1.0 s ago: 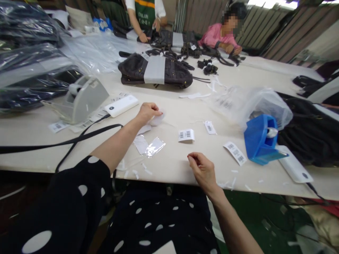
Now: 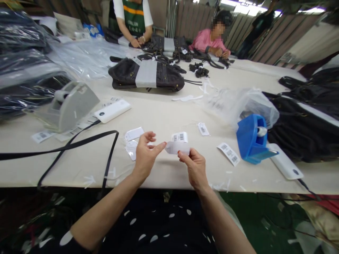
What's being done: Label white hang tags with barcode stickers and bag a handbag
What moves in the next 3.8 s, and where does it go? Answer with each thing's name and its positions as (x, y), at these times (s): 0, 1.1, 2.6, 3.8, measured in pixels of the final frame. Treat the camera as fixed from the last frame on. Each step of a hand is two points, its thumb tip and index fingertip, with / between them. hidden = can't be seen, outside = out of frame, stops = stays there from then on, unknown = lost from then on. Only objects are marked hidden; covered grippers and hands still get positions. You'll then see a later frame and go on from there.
white hang tag in clear sleeve: (177, 148) (182, 155) (217, 173) (251, 107)
left hand: (165, 143)/(156, 133) (179, 162)/(179, 170) (212, 175)/(204, 178) (203, 171)/(209, 163)
right hand: (179, 152)/(179, 154) (189, 151)/(189, 152) (246, 226)/(240, 225) (261, 109)/(255, 111)

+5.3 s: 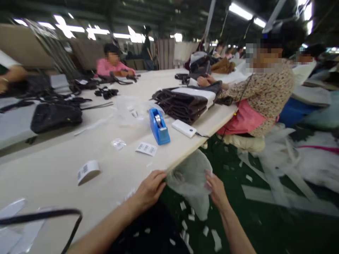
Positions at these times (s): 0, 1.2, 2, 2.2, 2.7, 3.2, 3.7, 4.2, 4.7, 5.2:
translucent white plastic bag: (192, 180) outside (213, 193) (204, 207) outside (221, 220) (184, 216) stops
white hang tag in clear sleeve: hidden hidden hidden hidden hidden hidden (177, 198) (101, 215) (79, 209) (81, 208)
left hand: (162, 184)/(167, 177) (193, 193)/(190, 198) (185, 178)/(184, 180) (180, 190)/(178, 195) (200, 253)/outside (195, 196)/(193, 209) (170, 197)/(169, 183) (84, 226)/(99, 204) (68, 217)/(71, 227) (70, 216)/(70, 227)
right hand: (206, 178)/(205, 172) outside (187, 189)/(188, 188) unknown

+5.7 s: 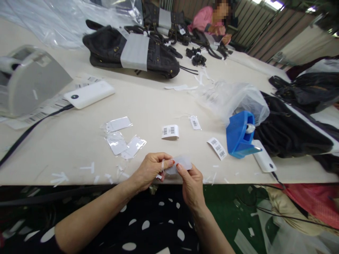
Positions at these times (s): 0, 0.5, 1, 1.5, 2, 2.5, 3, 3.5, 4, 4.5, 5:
white hang tag in clear sleeve: (178, 165) (173, 163) (174, 160) (165, 162) (166, 162) (173, 161) stops
curled barcode sticker strip: (170, 131) (170, 131) (170, 131) (170, 131) (170, 131) (170, 131) (170, 131) (170, 131) (170, 131) (172, 146) (174, 157)
left hand: (175, 161)/(174, 164) (163, 161)/(161, 165) (156, 158)/(156, 163) (155, 160)/(153, 157) (68, 154)/(98, 154) (77, 169)/(102, 156) (101, 158)/(115, 153) (123, 142)/(127, 137) (171, 137)/(171, 127) (174, 156)/(172, 150) (174, 160)/(174, 163)
right hand: (180, 165)/(178, 162) (185, 159)/(183, 162) (184, 155)/(182, 158) (168, 167)/(164, 159) (168, 166)/(164, 160) (98, 202)/(95, 202) (214, 184)/(214, 179) (212, 192)/(208, 180) (190, 160)/(187, 157) (183, 148)/(184, 142) (175, 161)/(171, 151)

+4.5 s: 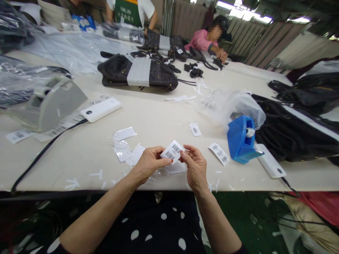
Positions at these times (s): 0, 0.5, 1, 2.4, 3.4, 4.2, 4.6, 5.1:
curled barcode sticker strip: (173, 152) (175, 162) (169, 162) (176, 135) stops
single barcode sticker: hidden hidden hidden (181, 171) (168, 198) (174, 177) (183, 180) (181, 166)
left hand: (174, 160)/(173, 155) (173, 163)/(174, 166) (173, 163)/(169, 169) (184, 159)/(180, 172) (177, 185)/(173, 176) (173, 166)/(166, 163) (164, 165)/(161, 163) (175, 182)/(167, 187)
right hand: (183, 153)/(184, 148) (174, 164)/(170, 156) (177, 161)/(171, 168) (182, 174)/(186, 162) (169, 199)/(179, 169) (176, 183)/(181, 177) (185, 182)/(186, 177) (182, 166)/(182, 165)

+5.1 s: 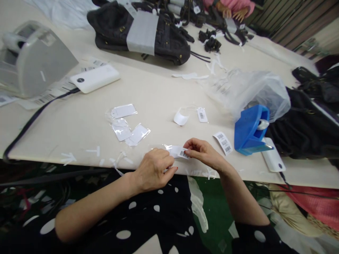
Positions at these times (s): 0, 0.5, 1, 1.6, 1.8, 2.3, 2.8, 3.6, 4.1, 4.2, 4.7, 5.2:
white hang tag in clear sleeve: (175, 151) (175, 151) (173, 151) (176, 152) (177, 152) (171, 154) (169, 160) (168, 159) (169, 160) (168, 160) (168, 160) (171, 161)
single barcode sticker: (183, 152) (178, 151) (177, 150) (178, 152) (179, 152) (174, 155) (173, 161) (171, 161) (171, 162) (171, 161) (171, 161) (174, 163)
left hand: (175, 168)/(167, 171) (172, 166)/(167, 168) (172, 166)/(167, 168) (172, 165)/(166, 168) (173, 166)/(166, 168) (159, 156)/(154, 160) (158, 153)/(154, 159) (81, 162)/(80, 169) (77, 165)/(80, 174) (74, 169)/(78, 174) (89, 166)/(91, 168) (130, 174)/(132, 163)
right hand: (185, 153)/(185, 151) (178, 151)/(179, 148) (179, 151)/(178, 148) (182, 151)/(181, 145) (186, 163)/(181, 154) (178, 158)/(181, 150) (171, 163)/(171, 148) (169, 164)/(171, 151) (169, 164)/(171, 151) (169, 164)/(171, 151) (169, 164)/(171, 151) (169, 163)/(173, 155)

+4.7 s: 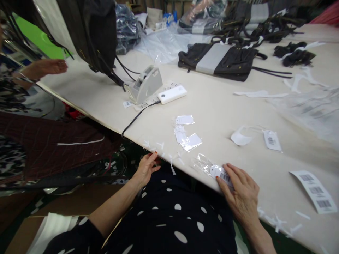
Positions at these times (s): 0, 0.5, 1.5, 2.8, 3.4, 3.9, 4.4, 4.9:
white hang tag in clear sleeve: (221, 174) (223, 176) (221, 173) (282, 138) (275, 135) stops
single barcode sticker: (226, 177) (226, 179) (223, 174) (287, 139) (277, 137) stops
white hang tag in clear sleeve: (184, 120) (184, 120) (184, 120) (184, 120) (184, 120) (188, 118) (207, 126) (240, 161)
left hand: (158, 153)/(156, 155) (188, 170)/(191, 162) (224, 176)/(219, 175) (227, 129)/(222, 122) (179, 125)/(179, 123) (187, 122)/(186, 117) (210, 126)/(207, 127) (231, 159)/(223, 160)
right hand: (221, 179)/(225, 166) (222, 179)/(227, 171) (239, 182)/(235, 178) (315, 145)/(303, 151) (247, 143)/(253, 137) (249, 150)/(262, 145) (231, 149)/(236, 141) (249, 160)/(246, 162)

